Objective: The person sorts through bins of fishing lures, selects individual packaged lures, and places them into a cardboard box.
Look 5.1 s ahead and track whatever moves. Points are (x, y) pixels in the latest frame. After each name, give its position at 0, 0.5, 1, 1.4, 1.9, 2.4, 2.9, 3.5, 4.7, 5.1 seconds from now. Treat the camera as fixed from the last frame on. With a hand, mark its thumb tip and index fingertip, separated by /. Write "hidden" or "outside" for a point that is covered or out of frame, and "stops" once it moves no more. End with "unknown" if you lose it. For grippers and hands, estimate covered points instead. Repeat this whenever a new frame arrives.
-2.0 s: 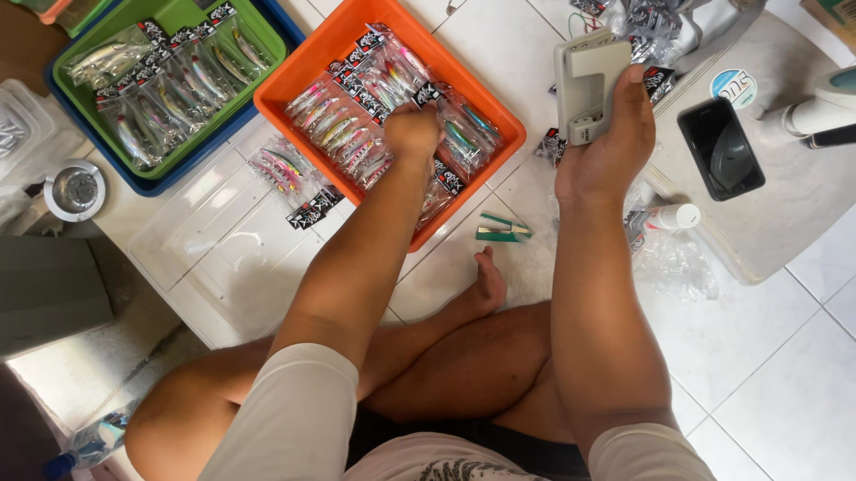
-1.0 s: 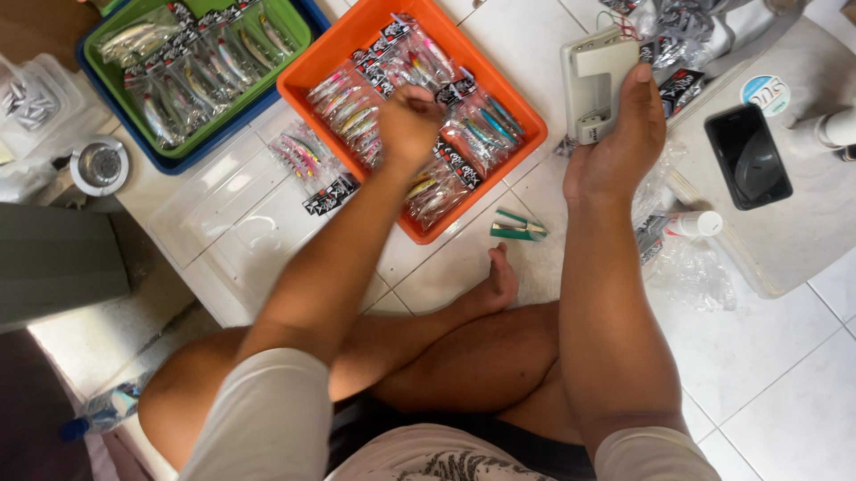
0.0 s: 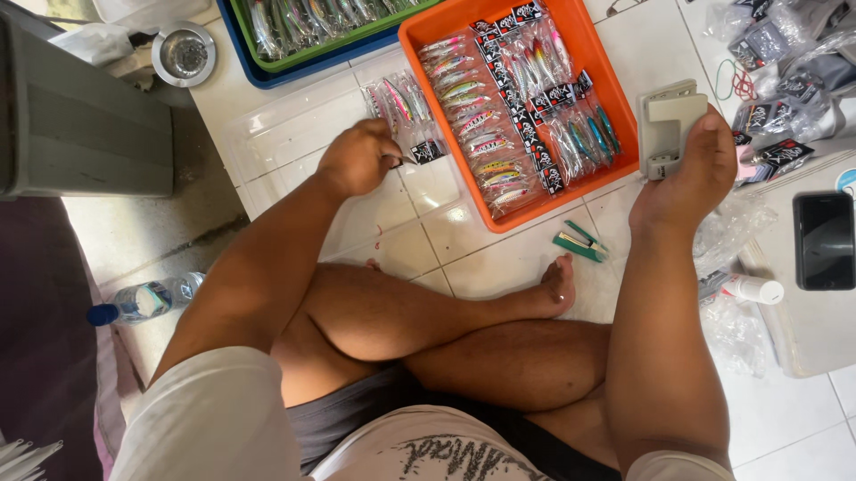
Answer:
beige hole punch: (671, 130) (668, 129) (636, 131) (603, 140) (558, 156) (560, 157) (553, 159) (549, 160) (681, 122) (693, 125)
packaged bright pink lure: (388, 123) (397, 93) (452, 173) (471, 189) (477, 185) (487, 185) (490, 201) (495, 204) (497, 89) (553, 37)
left hand: (393, 160)/(405, 158) (385, 71)/(381, 65) (461, 121)/(465, 104) (483, 147)/(493, 138) (482, 146)/(492, 142) (492, 152)/(498, 144) (489, 161)/(499, 150) (501, 160)/(511, 151) (496, 66)/(503, 54) (548, 29)/(543, 26)
right hand: (709, 120)/(708, 104) (707, 120)/(698, 113) (676, 122)/(663, 105) (632, 131)/(627, 109) (564, 153)/(561, 133) (562, 151)/(560, 132) (553, 152)/(551, 136) (550, 153)/(548, 137) (727, 114)/(714, 102) (745, 118)/(734, 106)

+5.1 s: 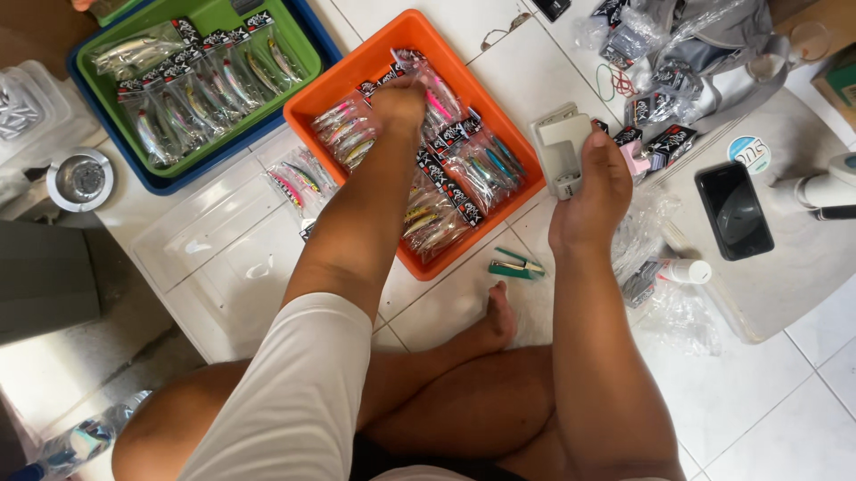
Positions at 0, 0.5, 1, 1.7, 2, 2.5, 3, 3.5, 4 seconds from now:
beige hole punch: (562, 150) (557, 150) (520, 166) (503, 167) (506, 167) (458, 188) (437, 211) (432, 215) (431, 218)
packaged pink spotted lure: (290, 195) (290, 195) (290, 195) (294, 195) (271, 197) (355, 218) (394, 235) (402, 249) (409, 253)
left hand: (423, 81)/(420, 78) (339, 117)/(341, 117) (321, 259)/(309, 217) (306, 242)/(309, 228) (252, 203)/(264, 205) (315, 178)/(323, 169) (380, 204)/(388, 197) (397, 212)/(403, 203) (393, 214)/(404, 207)
right hand: (599, 138)/(594, 124) (591, 137)/(584, 124) (545, 152)/(538, 163) (525, 152)/(520, 140) (530, 151)/(522, 138) (483, 179)/(475, 156) (440, 210)/(435, 183) (432, 213)/(428, 193) (428, 213)/(426, 192)

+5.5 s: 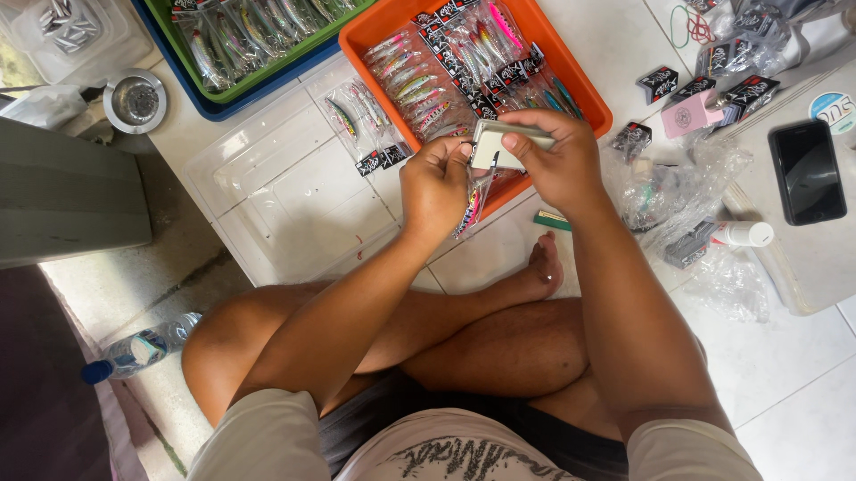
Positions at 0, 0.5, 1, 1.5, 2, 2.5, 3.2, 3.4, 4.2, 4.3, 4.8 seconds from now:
beige hole punch: (508, 146) (538, 135) (653, 76) (627, 71) (636, 70) (632, 68) (606, 86) (586, 108) (558, 136) (558, 136) (550, 142)
packaged pink spotted lure: (472, 196) (473, 190) (439, 151) (411, 76) (458, 38) (459, 46) (457, 55) stops
packaged green-backed silver lure: (349, 126) (349, 126) (349, 126) (349, 126) (349, 126) (349, 126) (349, 126) (349, 126) (355, 143) (352, 149) (356, 158)
left hand: (468, 148)/(479, 142) (464, 145)/(470, 142) (443, 127)/(440, 104) (410, 32)/(412, 8) (438, 18)/(430, 6) (418, 51)/(428, 60) (330, 84)/(336, 80) (320, 132)/(317, 120) (360, 179)/(353, 149) (356, 181)/(346, 168) (358, 137)/(363, 141)
right hand: (499, 137)/(500, 123) (540, 128)/(537, 106) (689, 60)/(677, 48) (663, 66)/(633, 61) (682, 58)/(629, 69) (674, 61)/(634, 73) (620, 87)/(619, 66) (618, 85)/(598, 75) (614, 84)/(566, 106) (615, 82)/(568, 103) (593, 84)/(562, 102)

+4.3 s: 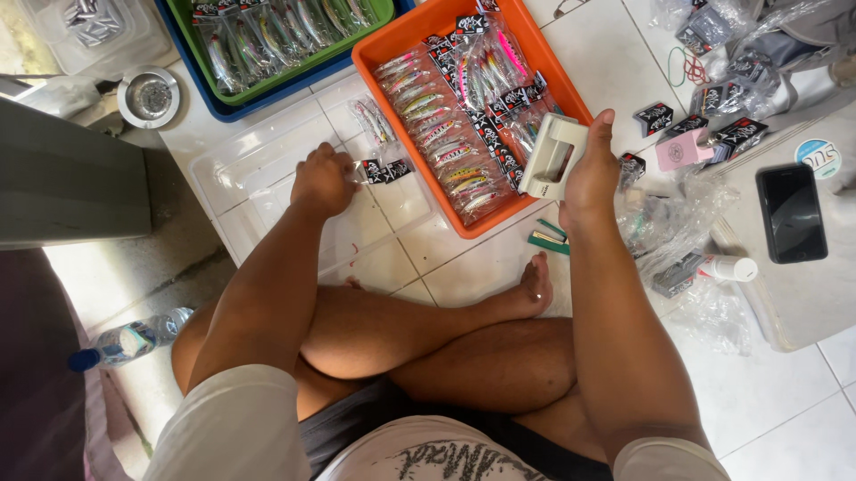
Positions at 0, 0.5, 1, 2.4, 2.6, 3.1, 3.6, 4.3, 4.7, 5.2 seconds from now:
beige hole punch: (555, 158) (547, 163) (543, 186) (520, 195) (518, 195) (517, 196) (518, 196) (576, 158) (650, 136) (673, 133)
packaged green-backed silver lure: (356, 155) (359, 163) (459, 206) (467, 221) (464, 222) (464, 223) (466, 224) (470, 197) (466, 145) (489, 62)
left hand: (358, 187)/(349, 174) (364, 144)/(368, 148) (471, 184)/(478, 180) (485, 199)/(492, 208) (489, 198)/(495, 208) (490, 201)/(495, 212) (489, 201)/(496, 212) (472, 177)/(483, 183) (462, 118)/(460, 118) (471, 48)/(480, 49)
right hand: (611, 110)/(566, 127) (589, 111)/(561, 126) (548, 148)/(545, 172) (516, 157)/(516, 176) (513, 158)/(517, 176) (511, 158)/(518, 182) (515, 153)/(526, 187) (606, 113)/(601, 160) (730, 106)/(680, 107) (768, 111)/(712, 109)

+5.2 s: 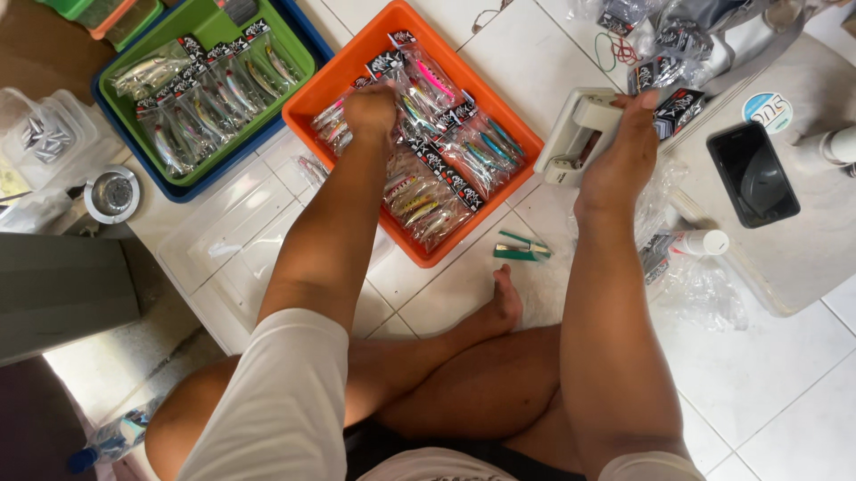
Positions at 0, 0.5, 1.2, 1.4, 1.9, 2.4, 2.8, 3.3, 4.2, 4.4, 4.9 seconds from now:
beige hole punch: (579, 136) (562, 138) (555, 140) (544, 142) (508, 160) (469, 181) (452, 196) (437, 209) (425, 229) stops
packaged yellow and silver lure: (312, 172) (312, 172) (312, 172) (312, 172) (321, 188) (320, 209) (376, 226) (385, 242) (409, 236) (410, 238) (403, 263)
left hand: (389, 87)/(398, 86) (401, 87)/(375, 86) (331, 89)/(336, 91) (299, 165)/(304, 162) (339, 211)/(344, 208) (314, 184)/(310, 170) (385, 207)/(381, 173) (402, 216)/(401, 214) (404, 220)/(422, 213) (404, 220)/(425, 216) (412, 226)/(432, 220)
right hand: (656, 101)/(614, 105) (633, 103)/(590, 108) (623, 103)/(581, 108) (610, 101)/(570, 107) (555, 116)/(521, 129) (501, 139)/(474, 149) (475, 161)/(457, 166) (444, 174)/(439, 185) (413, 204)/(427, 210) (412, 203)/(429, 214) (417, 200)/(442, 215)

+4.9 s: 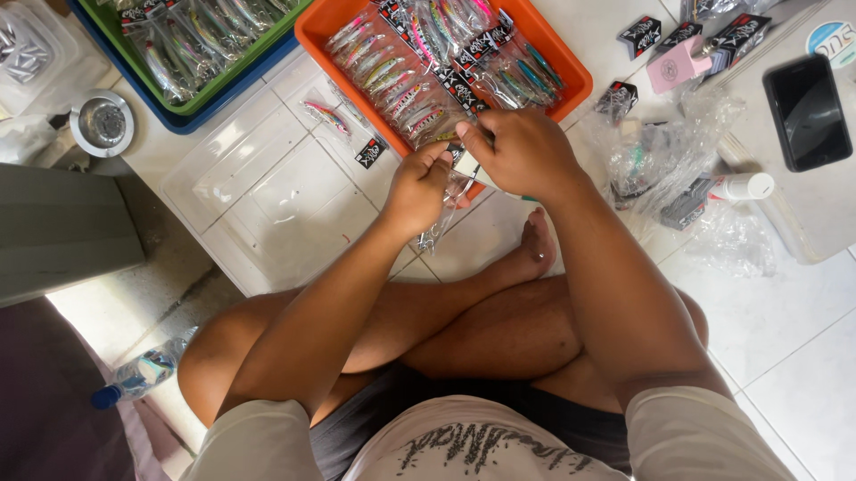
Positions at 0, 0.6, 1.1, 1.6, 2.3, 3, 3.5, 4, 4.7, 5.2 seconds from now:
beige hole punch: (473, 163) (473, 161) (572, 94) (714, 48) (703, 52) (581, 79) (567, 84) (541, 104) (494, 141) (480, 151)
packaged yellow and silver lure: (441, 200) (442, 199) (442, 181) (472, 80) (508, 56) stops
packaged pink and white lure: (337, 127) (337, 127) (337, 127) (337, 127) (337, 127) (337, 121) (314, 120) (347, 128) (451, 142) (447, 143)
left hand: (453, 160)/(473, 154) (452, 159)/(475, 150) (434, 154)/(450, 152) (444, 52)/(452, 48) (449, 26)/(457, 29) (345, 156)/(363, 141) (290, 127)/(312, 115) (340, 97)/(345, 76) (448, 134)/(452, 125) (438, 133)/(446, 125)
right hand: (465, 127)/(488, 148) (468, 123)/(493, 147) (608, 31)/(600, 82) outside/(764, 6) outside/(747, 6) (649, 16)/(606, 41) (627, 23)/(591, 47) (582, 44)/(547, 66) (500, 95)/(496, 118) (474, 116)/(483, 128)

